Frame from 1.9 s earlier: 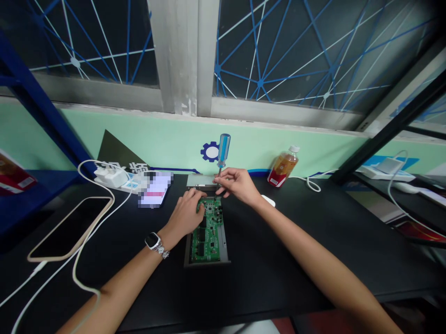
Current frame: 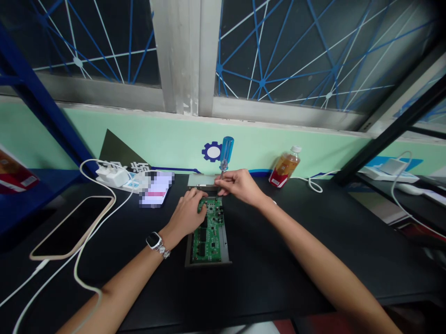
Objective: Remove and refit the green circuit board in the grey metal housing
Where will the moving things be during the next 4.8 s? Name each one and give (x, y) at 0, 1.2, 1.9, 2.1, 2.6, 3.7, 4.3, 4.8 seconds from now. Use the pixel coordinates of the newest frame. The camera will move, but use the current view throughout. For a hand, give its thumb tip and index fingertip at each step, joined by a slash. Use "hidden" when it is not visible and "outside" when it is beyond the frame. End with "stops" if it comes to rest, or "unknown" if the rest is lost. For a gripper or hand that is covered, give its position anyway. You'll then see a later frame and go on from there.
blue-handled screwdriver: (224, 164) (220, 164) (227, 163) (227, 162) (227, 164) (235, 167) (233, 168) (231, 168)
left hand: (204, 205)/(208, 199) (204, 204)/(209, 198) (184, 193)/(188, 191) (180, 200)/(183, 198) (184, 200)/(184, 201) (195, 205)/(203, 199) (196, 205)/(206, 197) (195, 206)/(206, 198)
right hand: (216, 183)/(217, 187) (222, 168)/(222, 167) (228, 166)/(227, 167) (227, 167)/(227, 165) (222, 172)/(221, 176) (221, 177)/(227, 172) (220, 178)/(225, 173) (219, 180)/(223, 174)

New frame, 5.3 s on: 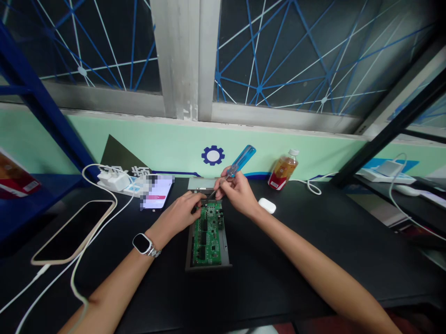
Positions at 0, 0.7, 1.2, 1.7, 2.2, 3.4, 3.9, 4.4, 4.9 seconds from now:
blue-handled screwdriver: (232, 171) (201, 162) (202, 166) (204, 167) (203, 166) (200, 166) stops
left hand: (198, 209)/(208, 200) (201, 198)/(203, 199) (200, 199)/(202, 200) (206, 196)/(202, 192) (202, 193)/(205, 193) (202, 193)/(205, 197) (207, 195)/(201, 192) (204, 195)/(203, 195) (203, 194)/(208, 194)
right hand: (220, 181)/(224, 176) (195, 173)/(203, 175) (196, 175)/(204, 177) (196, 177)/(205, 180) (199, 183)/(193, 178) (199, 184)/(193, 179) (197, 182)/(203, 183) (193, 182)/(197, 180) (198, 181)/(196, 183)

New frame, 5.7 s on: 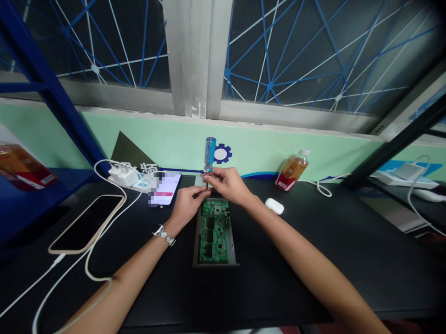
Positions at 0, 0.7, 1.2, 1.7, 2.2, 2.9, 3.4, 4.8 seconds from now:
blue-handled screwdriver: (208, 167) (208, 163) (208, 163) hidden (255, 218) (258, 245) stops
green circuit board in metal tray: (215, 232) (210, 238) (211, 238) (213, 235) (214, 233) (215, 219) (209, 212) hidden
grey metal housing cover: (200, 181) (200, 181) (200, 181) (200, 181) (200, 181) (213, 181) (244, 154) (218, 202)
left hand: (210, 192)/(211, 189) (210, 196)/(213, 191) (203, 210)/(214, 195) (203, 208)/(212, 194) (203, 213)/(200, 203) (203, 205)/(199, 205) (203, 194)/(196, 182) (205, 192)/(200, 181)
right hand: (206, 178)/(205, 181) (208, 169)/(208, 174) (206, 169)/(212, 180) (231, 151)/(228, 157) (247, 210)/(248, 192) (231, 191)/(226, 189) (254, 169)/(255, 168) (232, 203)/(230, 213)

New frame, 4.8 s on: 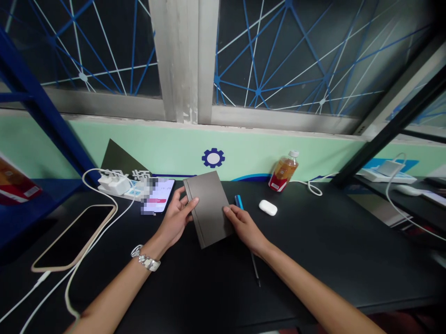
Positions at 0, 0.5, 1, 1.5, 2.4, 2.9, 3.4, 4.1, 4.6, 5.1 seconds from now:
blue-handled screwdriver: (241, 206) (241, 206) (241, 206) (241, 206) (246, 223) (252, 190) (257, 196) (256, 198) (258, 190) (239, 162)
grey metal housing cover: (209, 209) (218, 194) (211, 197) stops
left hand: (198, 198)/(193, 187) (186, 192)/(187, 183) (186, 205)/(187, 204) (181, 198)/(183, 200) (200, 208)/(201, 208) (203, 215)/(209, 206) (207, 222)/(216, 212) (206, 222)/(215, 212) (211, 218)/(220, 209) (231, 199)/(232, 201)
right hand: (225, 208)/(223, 218) (233, 207)/(229, 194) (236, 214)/(222, 196) (231, 211)/(215, 199) (240, 225)/(257, 233) (247, 200)/(249, 205) (243, 205)/(239, 204) (242, 208)/(236, 208) (243, 200)/(237, 200) (233, 175)/(231, 183)

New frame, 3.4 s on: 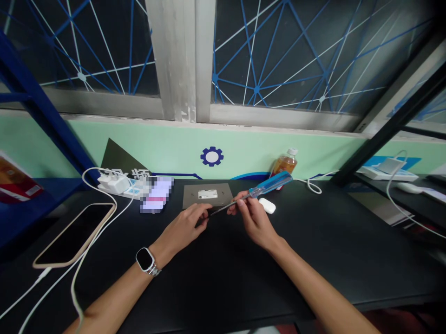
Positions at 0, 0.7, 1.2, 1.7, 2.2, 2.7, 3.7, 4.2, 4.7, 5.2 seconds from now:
blue-handled screwdriver: (252, 193) (251, 195) (254, 187) (236, 158) (236, 165) stops
left hand: (204, 220)/(213, 210) (203, 220)/(212, 210) (208, 216)/(217, 207) (228, 197)/(229, 199) (225, 198)/(228, 199) (227, 199)/(228, 196) (231, 196)/(225, 195) (230, 196)/(231, 193) (227, 194)/(231, 196) (229, 195)/(228, 196)
right hand: (239, 202)/(235, 202) (238, 205)/(232, 205) (238, 198)/(233, 198) (229, 173)/(227, 180) (228, 178)/(226, 184) (225, 181)/(228, 185) (223, 182)/(231, 185) (226, 182)/(226, 184) (226, 183)/(222, 183) (222, 184)/(229, 182)

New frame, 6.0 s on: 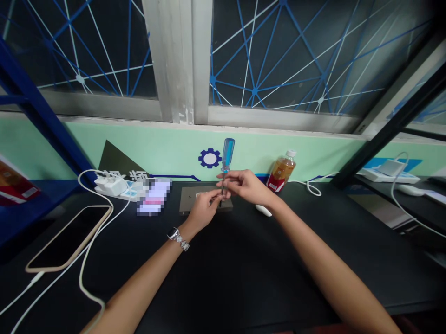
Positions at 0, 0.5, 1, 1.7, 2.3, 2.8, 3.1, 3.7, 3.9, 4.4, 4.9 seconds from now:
blue-handled screwdriver: (226, 168) (227, 170) (233, 167) (241, 155) (249, 154) (245, 155) (233, 155) (220, 160) (219, 161) (221, 161) (217, 162)
grey metal housing cover: (206, 199) (206, 199) (206, 199) (206, 197) (202, 200) (199, 215) (202, 219) stops
left hand: (224, 196)/(229, 198) (225, 198)/(227, 199) (215, 212)/(222, 209) (218, 214)/(222, 210) (220, 205)/(206, 186) (211, 193)/(216, 188) (208, 197)/(216, 190) (208, 198)/(217, 193) (208, 199)/(216, 194) (206, 198)/(217, 191) (213, 192)/(219, 193)
right hand: (223, 184)/(220, 185) (219, 187)/(222, 183) (222, 181)/(231, 186) (237, 164)/(241, 171) (244, 159)/(244, 159) (233, 168)/(237, 163) (223, 167)/(224, 163) (213, 170)/(215, 167) (211, 170)/(213, 166) (212, 175)/(217, 179) (213, 177)/(207, 178)

